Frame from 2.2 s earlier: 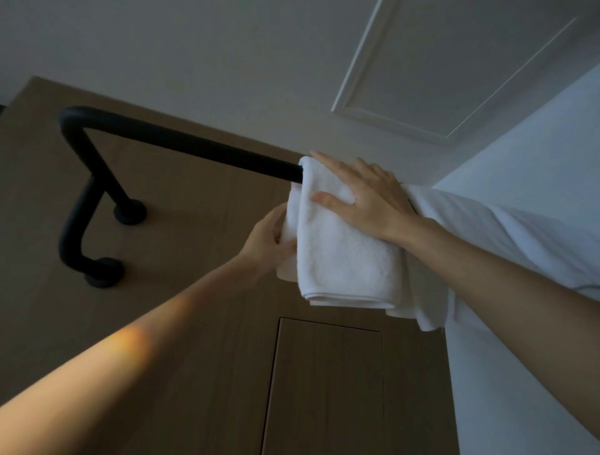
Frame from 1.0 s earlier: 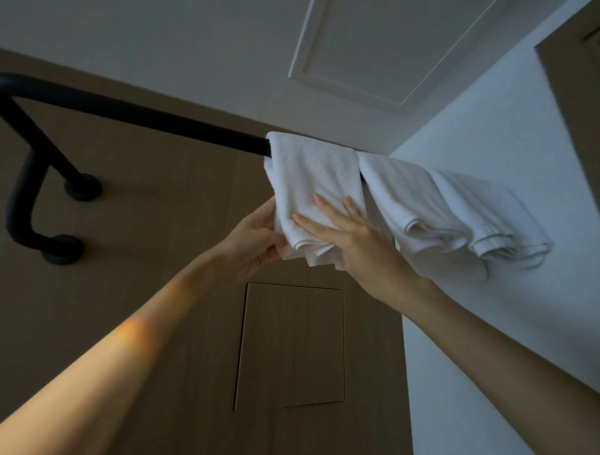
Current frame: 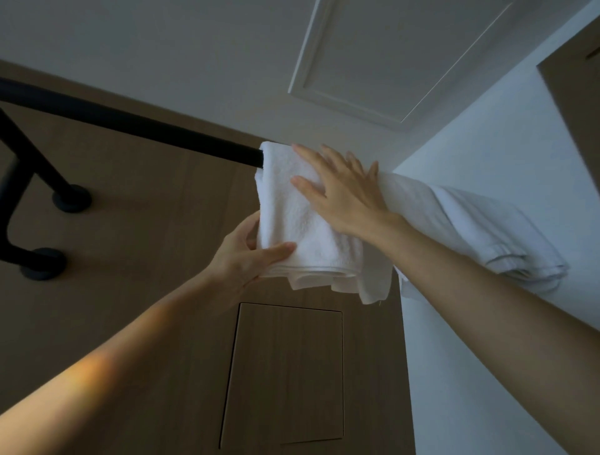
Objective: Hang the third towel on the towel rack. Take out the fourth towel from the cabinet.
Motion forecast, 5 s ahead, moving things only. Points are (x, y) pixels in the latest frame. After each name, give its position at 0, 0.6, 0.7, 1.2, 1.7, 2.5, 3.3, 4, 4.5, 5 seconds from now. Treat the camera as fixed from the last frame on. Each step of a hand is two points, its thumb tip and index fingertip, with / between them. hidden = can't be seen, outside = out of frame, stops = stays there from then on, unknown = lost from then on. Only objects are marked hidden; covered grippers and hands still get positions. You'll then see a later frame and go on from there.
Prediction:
white towel: (314, 216) (317, 218) (315, 216) (310, 231) (310, 231) hidden hidden hidden hidden hidden
left hand: (296, 245)/(287, 212) (299, 252)/(291, 221) (291, 255)/(283, 223) (224, 313)/(229, 270) outside unknown
right hand: (295, 175)/(297, 144) (303, 176)/(310, 145) (306, 180)/(313, 147) (315, 278)/(307, 222) outside unknown

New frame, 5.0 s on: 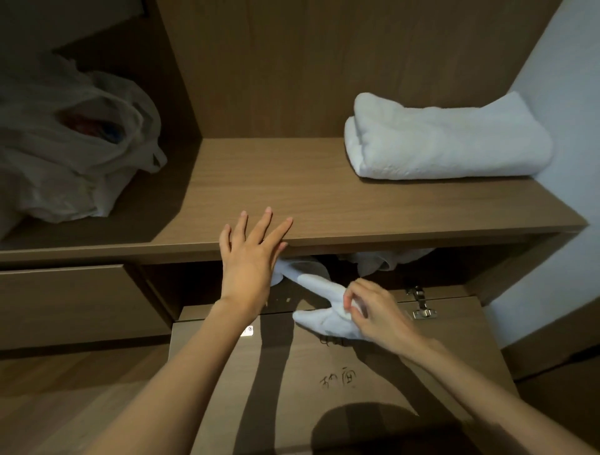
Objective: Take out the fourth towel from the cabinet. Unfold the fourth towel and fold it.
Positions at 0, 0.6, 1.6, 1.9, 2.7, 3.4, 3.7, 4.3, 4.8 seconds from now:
white towel: (324, 305) (434, 364) (348, 422) (311, 369) hidden hidden hidden hidden hidden
left hand: (280, 245)/(285, 217) (355, 331)/(330, 256) (283, 259)/(302, 222) (179, 231)/(202, 199) unknown
right hand: (350, 307)/(346, 308) (453, 262)/(457, 281) (325, 314)/(350, 312) (380, 298)/(382, 290) unknown

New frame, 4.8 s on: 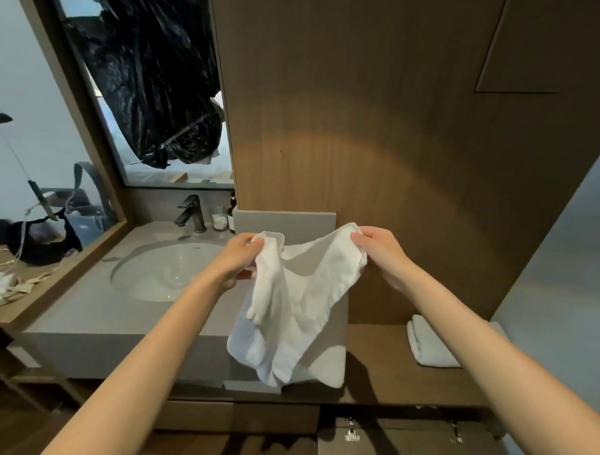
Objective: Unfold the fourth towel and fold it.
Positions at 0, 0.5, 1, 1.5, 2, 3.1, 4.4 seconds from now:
white towel: (295, 310) (296, 276) (287, 289) (285, 298) (283, 296) (279, 279) (347, 237)
left hand: (261, 238)/(270, 241) (271, 212)/(268, 206) (280, 268)/(270, 259) (281, 259)/(272, 265) (281, 259)/(281, 267) (283, 237)/(286, 243) (329, 228)/(331, 218)
right hand: (352, 237)/(348, 248) (327, 210)/(318, 200) (302, 258)/(305, 253) (299, 272)/(301, 261) (303, 247)/(309, 246) (288, 239)/(289, 236) (362, 168)/(359, 163)

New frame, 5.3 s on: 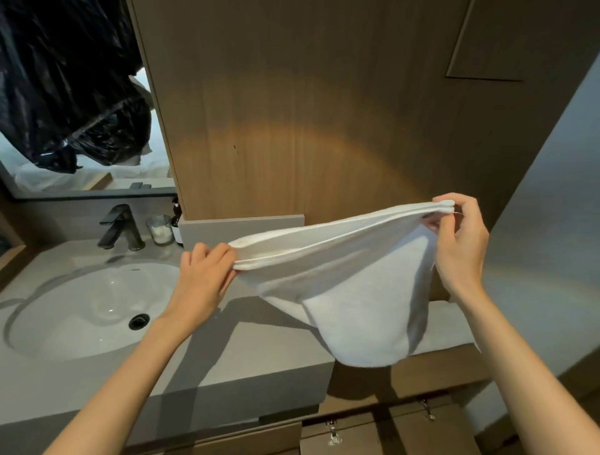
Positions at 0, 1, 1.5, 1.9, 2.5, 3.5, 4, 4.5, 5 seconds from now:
white towel: (356, 280) (251, 428) (240, 345) (250, 321) (249, 311) (252, 316) stops
left hand: (235, 266)/(230, 268) (145, 339)/(140, 347) (154, 272)/(154, 275) (173, 262)/(177, 256) (184, 262)/(191, 259) (224, 277)/(218, 271) (213, 291)/(211, 276) (235, 312)/(229, 296) (237, 304)/(233, 291)
right hand: (447, 210)/(436, 199) (402, 321)/(391, 313) (333, 274)/(330, 268) (311, 253)/(310, 250) (296, 255)/(302, 248) (271, 274)/(270, 264) (278, 285)/(277, 274) (261, 313)/(260, 301) (262, 304)/(259, 294)

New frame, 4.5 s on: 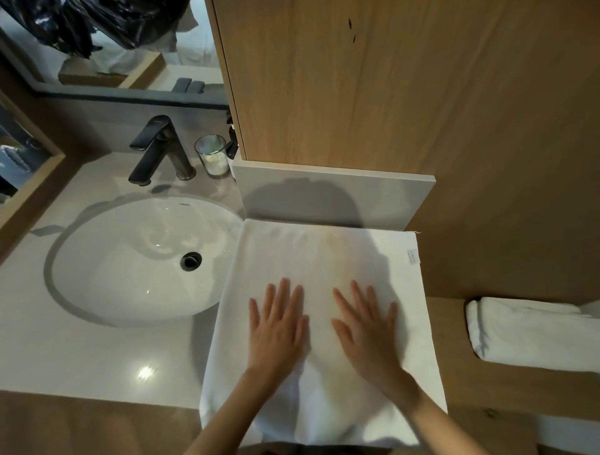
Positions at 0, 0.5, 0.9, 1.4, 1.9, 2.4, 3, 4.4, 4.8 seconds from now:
white towel: (325, 328) (326, 317) (326, 317) (324, 319) (321, 324) (319, 329) (318, 332) (322, 353) (322, 342)
left hand: (301, 314)/(295, 283) (305, 299)/(300, 272) (284, 313)/(285, 284) (255, 316)/(252, 289) (273, 381)/(275, 344) (258, 383)/(257, 344) (240, 383)/(242, 360) (246, 398)/(255, 373) (277, 350)/(295, 331)
right hand: (336, 319)/(336, 294) (338, 300)/(335, 279) (329, 315)/(327, 289) (378, 316)/(377, 288) (328, 388)/(329, 352) (421, 410)/(442, 384) (438, 391)/(446, 379) (355, 407)/(370, 386) (338, 401)/(361, 371)

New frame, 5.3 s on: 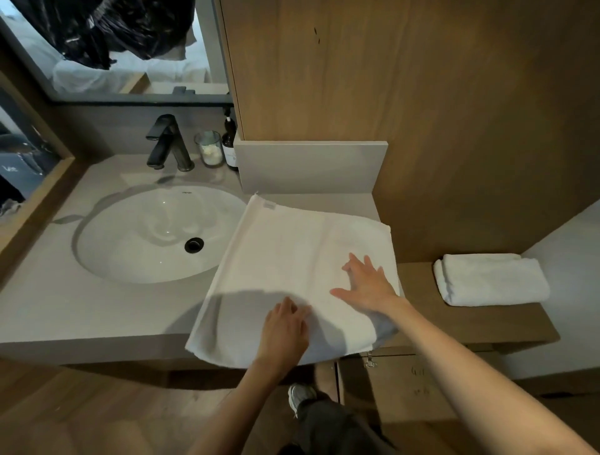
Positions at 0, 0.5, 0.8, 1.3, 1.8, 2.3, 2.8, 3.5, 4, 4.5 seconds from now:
white towel: (300, 280) (311, 282) (310, 282) (307, 282) (308, 283) (308, 298) (302, 248) (306, 275) stops
left hand: (303, 315)/(310, 299) (315, 270)/(309, 249) (288, 264)/(286, 243) (244, 257)/(245, 244) (225, 259)/(236, 245) (214, 256)/(222, 243) (178, 187)/(180, 180) (208, 326)/(212, 321) (230, 285)/(217, 293) (218, 275)/(216, 279)
right hand: (331, 288)/(344, 263) (317, 261)/(315, 252) (336, 263)/(333, 246) (364, 259)/(361, 241) (380, 258)/(380, 245) (398, 255)/(398, 239) (421, 191)/(428, 188) (411, 316)/(403, 314) (382, 277)/(387, 282) (385, 268)/(392, 266)

